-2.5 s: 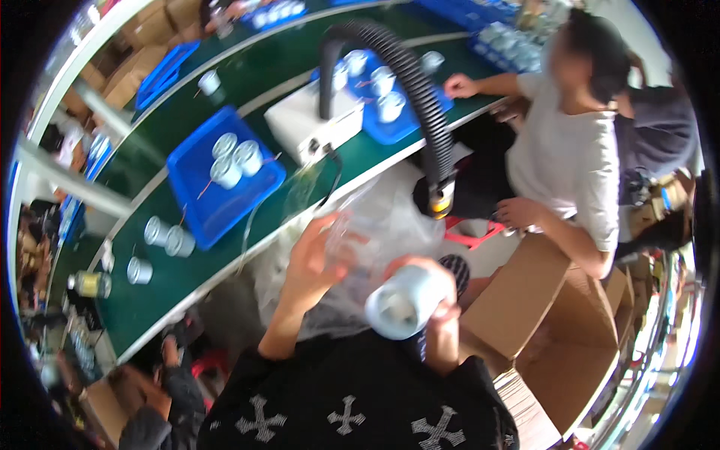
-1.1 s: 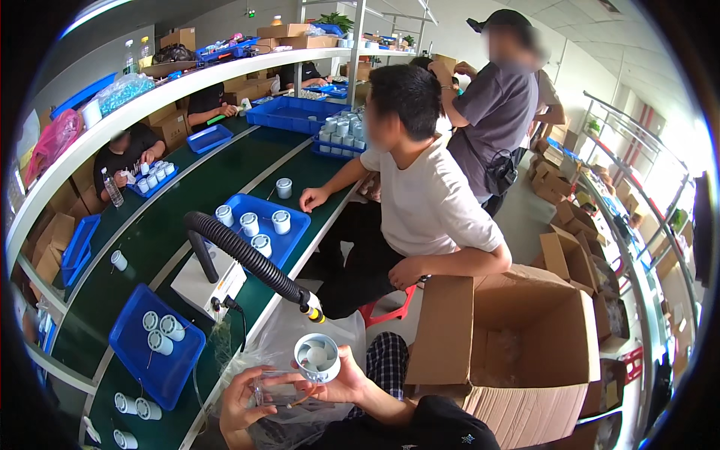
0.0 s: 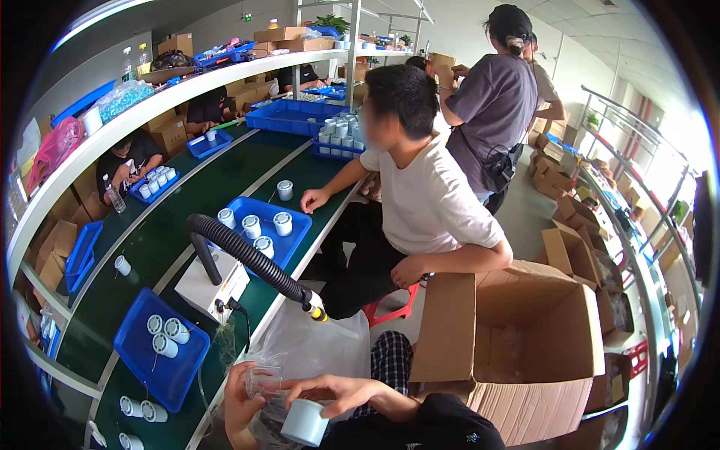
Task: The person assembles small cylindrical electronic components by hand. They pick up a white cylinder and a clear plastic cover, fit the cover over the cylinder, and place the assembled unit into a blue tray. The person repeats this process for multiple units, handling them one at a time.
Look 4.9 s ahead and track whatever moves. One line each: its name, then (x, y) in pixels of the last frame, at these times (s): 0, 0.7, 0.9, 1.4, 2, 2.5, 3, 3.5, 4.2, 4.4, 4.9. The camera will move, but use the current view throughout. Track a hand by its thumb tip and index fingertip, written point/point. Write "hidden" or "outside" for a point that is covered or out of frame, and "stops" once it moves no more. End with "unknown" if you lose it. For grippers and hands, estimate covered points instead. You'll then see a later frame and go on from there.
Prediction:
white cylindrical fan unit with wires: (305, 423) (291, 431) (290, 431) (300, 407) (305, 362) (322, 369) (332, 345) (306, 350) (293, 364) stops
clear plastic cover: (268, 382) (263, 379) (262, 378) (264, 380) (264, 398) (262, 396) (256, 365) (267, 365) (289, 365) stops
left hand: (265, 401)/(250, 363) (258, 386)/(256, 367) (261, 384)/(256, 363) (276, 392)/(260, 361) (273, 418)/(255, 381) (256, 417)/(241, 375) (260, 387)/(240, 352) (278, 393)/(244, 348) (300, 389)/(270, 348) (303, 392)/(269, 345) (300, 398)/(262, 348)
right hand: (326, 414)/(289, 403) (311, 434)/(284, 414) (310, 431)/(280, 411) (321, 396)/(282, 388) (322, 352)/(285, 365) (336, 352)/(295, 365) (354, 350)/(310, 328) (325, 359)/(306, 333) (314, 384)/(302, 342) (316, 379)/(302, 342) (322, 376)/(300, 357)

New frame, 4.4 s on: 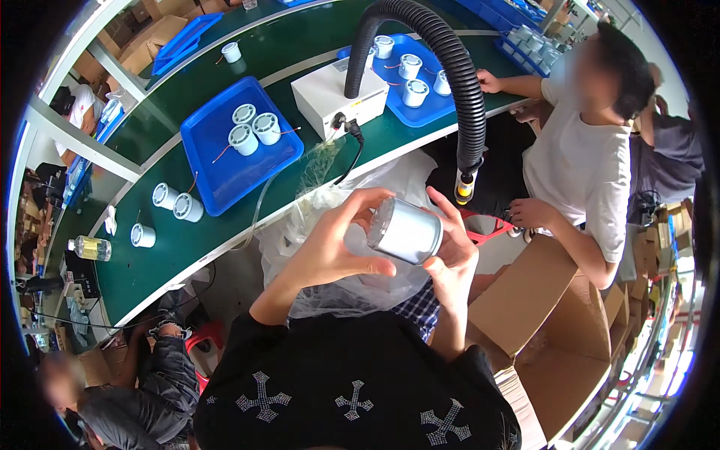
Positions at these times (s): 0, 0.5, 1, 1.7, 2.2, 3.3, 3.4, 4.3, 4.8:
white cylindrical fan unit with wires: (406, 232) (407, 239) (405, 245) (398, 236) (398, 234) (417, 217) (418, 217) (408, 227) (401, 229)
clear plastic cover: (402, 231) (403, 235) (401, 242) (395, 233) (395, 231) (414, 216) (415, 216) (405, 224) (398, 227)
left hand: (395, 271)/(391, 193) (389, 277)/(388, 193) (387, 284)/(387, 198) (391, 239)/(401, 189) (370, 214)/(398, 185) (399, 254)/(402, 180) (401, 254)/(404, 180) (392, 258)/(398, 198) (386, 264)/(397, 204)
right hand: (426, 266)/(426, 211) (442, 270)/(412, 227) (437, 283)/(412, 233) (396, 274)/(418, 223) (408, 270)/(415, 223) (460, 223)/(397, 210) (460, 222)/(399, 208) (450, 238)/(398, 220) (427, 246)/(420, 197)

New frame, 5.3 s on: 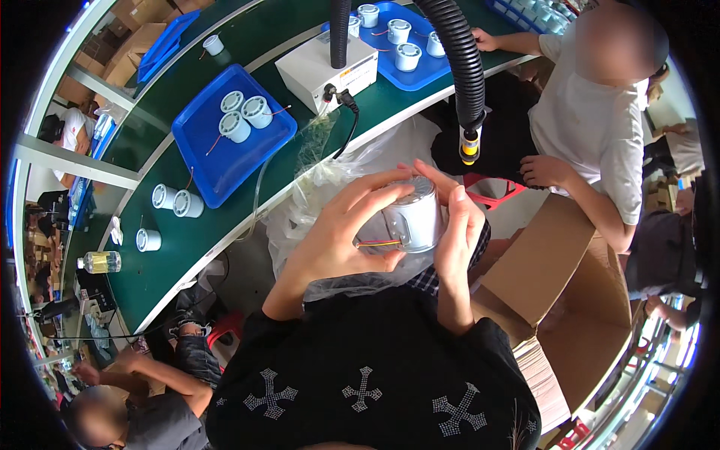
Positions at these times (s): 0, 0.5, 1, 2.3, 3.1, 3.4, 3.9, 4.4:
white cylindrical fan unit with wires: (413, 216) (410, 217) (414, 215) (409, 205) (407, 204) (400, 203) (391, 215) (388, 226)
clear plastic cover: (409, 214) (408, 215) (412, 212) (407, 203) (405, 202) (398, 201) (389, 213) (386, 223)
left hand: (397, 247)/(409, 187) (397, 254)/(394, 184) (395, 248)/(398, 183) (393, 235)/(391, 178) (392, 237)/(386, 176) (398, 241)/(380, 174) (390, 260)/(367, 178) (387, 266)/(372, 189)
right hand: (450, 188)/(418, 165) (438, 255)/(423, 181) (416, 274)/(436, 178) (447, 202)/(422, 176) (427, 230)/(426, 173) (390, 243)/(420, 177) (417, 256)/(442, 187) (404, 263)/(429, 218)

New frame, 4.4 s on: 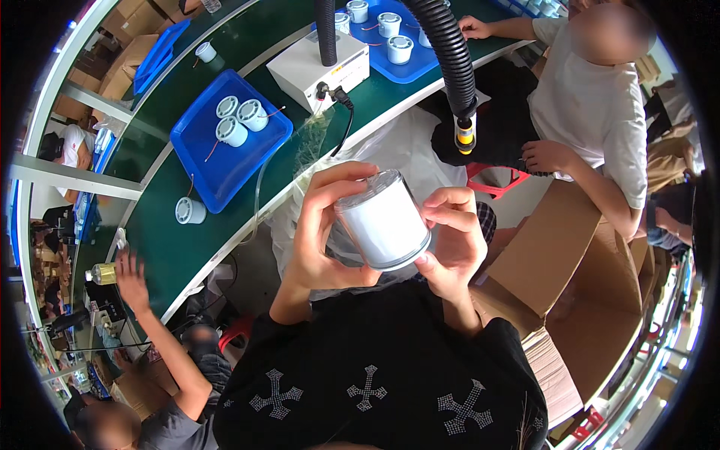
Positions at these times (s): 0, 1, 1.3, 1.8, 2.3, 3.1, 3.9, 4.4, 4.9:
white cylindrical fan unit with wires: (384, 222) (405, 235) (407, 247) (406, 241) (393, 225) (385, 216) (379, 209) (380, 209) (419, 232)
clear plastic cover: (381, 219) (405, 233) (407, 245) (405, 239) (391, 223) (383, 213) (378, 207) (379, 207) (418, 230)
left hand: (385, 262)/(363, 185) (392, 268)/(401, 204) (393, 276)/(411, 214) (391, 275)/(401, 207) (400, 260)/(373, 194) (395, 256)/(372, 181) (388, 243)/(365, 174) (390, 245)/(364, 175) (417, 266)/(403, 198)
right hand: (403, 259)/(426, 212) (430, 249)/(428, 206) (416, 234)/(419, 216) (470, 206)/(439, 213) (428, 258)/(403, 221) (391, 262)/(409, 203) (412, 241)/(403, 201) (412, 238)/(405, 199) (487, 207)/(422, 193)

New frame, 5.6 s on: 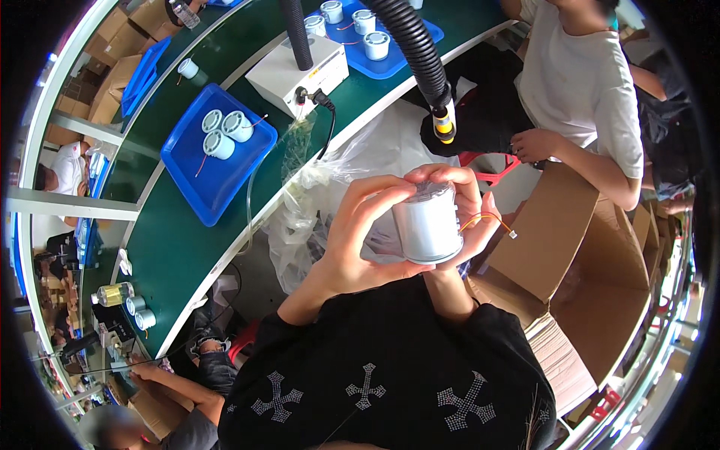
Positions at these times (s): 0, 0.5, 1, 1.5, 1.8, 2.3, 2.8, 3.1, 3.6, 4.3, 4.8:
white cylindrical fan unit with wires: (429, 223) (440, 222) (440, 225) (238, 134) (271, 127) (370, 183) (389, 212) (389, 218) (385, 211) (402, 228) (399, 228)
clear plastic cover: (428, 220) (439, 220) (439, 222) (238, 134) (271, 126) (368, 182) (387, 211) (387, 217) (381, 211) (400, 227) (396, 227)
left hand: (426, 263)/(407, 188) (439, 262)/(426, 185) (438, 260)/(415, 191) (266, 159)/(211, 134) (300, 160)/(242, 121) (376, 216)/(360, 143) (388, 257)/(377, 170) (388, 263)/(376, 173) (401, 255)/(374, 160) (387, 264)/(374, 186) (389, 265)/(378, 187)
right hand: (500, 197)/(437, 182) (515, 204)/(454, 179) (520, 201)/(446, 180) (480, 170)/(460, 163) (497, 177)/(459, 177) (415, 212)/(428, 165) (401, 246)/(411, 163) (396, 255)/(412, 168) (393, 252)/(407, 176) (389, 280)/(418, 166) (404, 271)/(415, 178)

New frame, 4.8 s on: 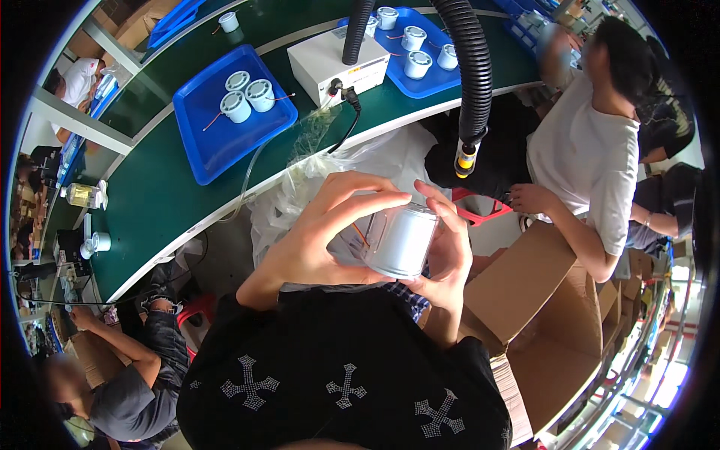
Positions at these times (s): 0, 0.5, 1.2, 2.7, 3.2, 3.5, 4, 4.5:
white cylindrical fan unit with wires: (403, 241) (404, 244) (411, 245) (309, 147) (160, 160) (148, 167) stops
clear plastic cover: (401, 240) (401, 243) (409, 244) (309, 147) (161, 161) (150, 168) stops
left hand: (385, 272)/(401, 198) (387, 280)/(402, 200) (392, 272)/(415, 212) (317, 172)/(297, 128) (156, 158)/(157, 171) (162, 148)/(152, 152) (266, 130)/(260, 135) (264, 132)/(260, 134)
right hand: (395, 282)/(432, 200) (401, 289)/(433, 207) (465, 221)/(421, 206) (448, 210)/(425, 195) (436, 203)/(422, 191) (429, 199)/(417, 192) (661, 309)/(667, 293) (592, 290)/(580, 291)

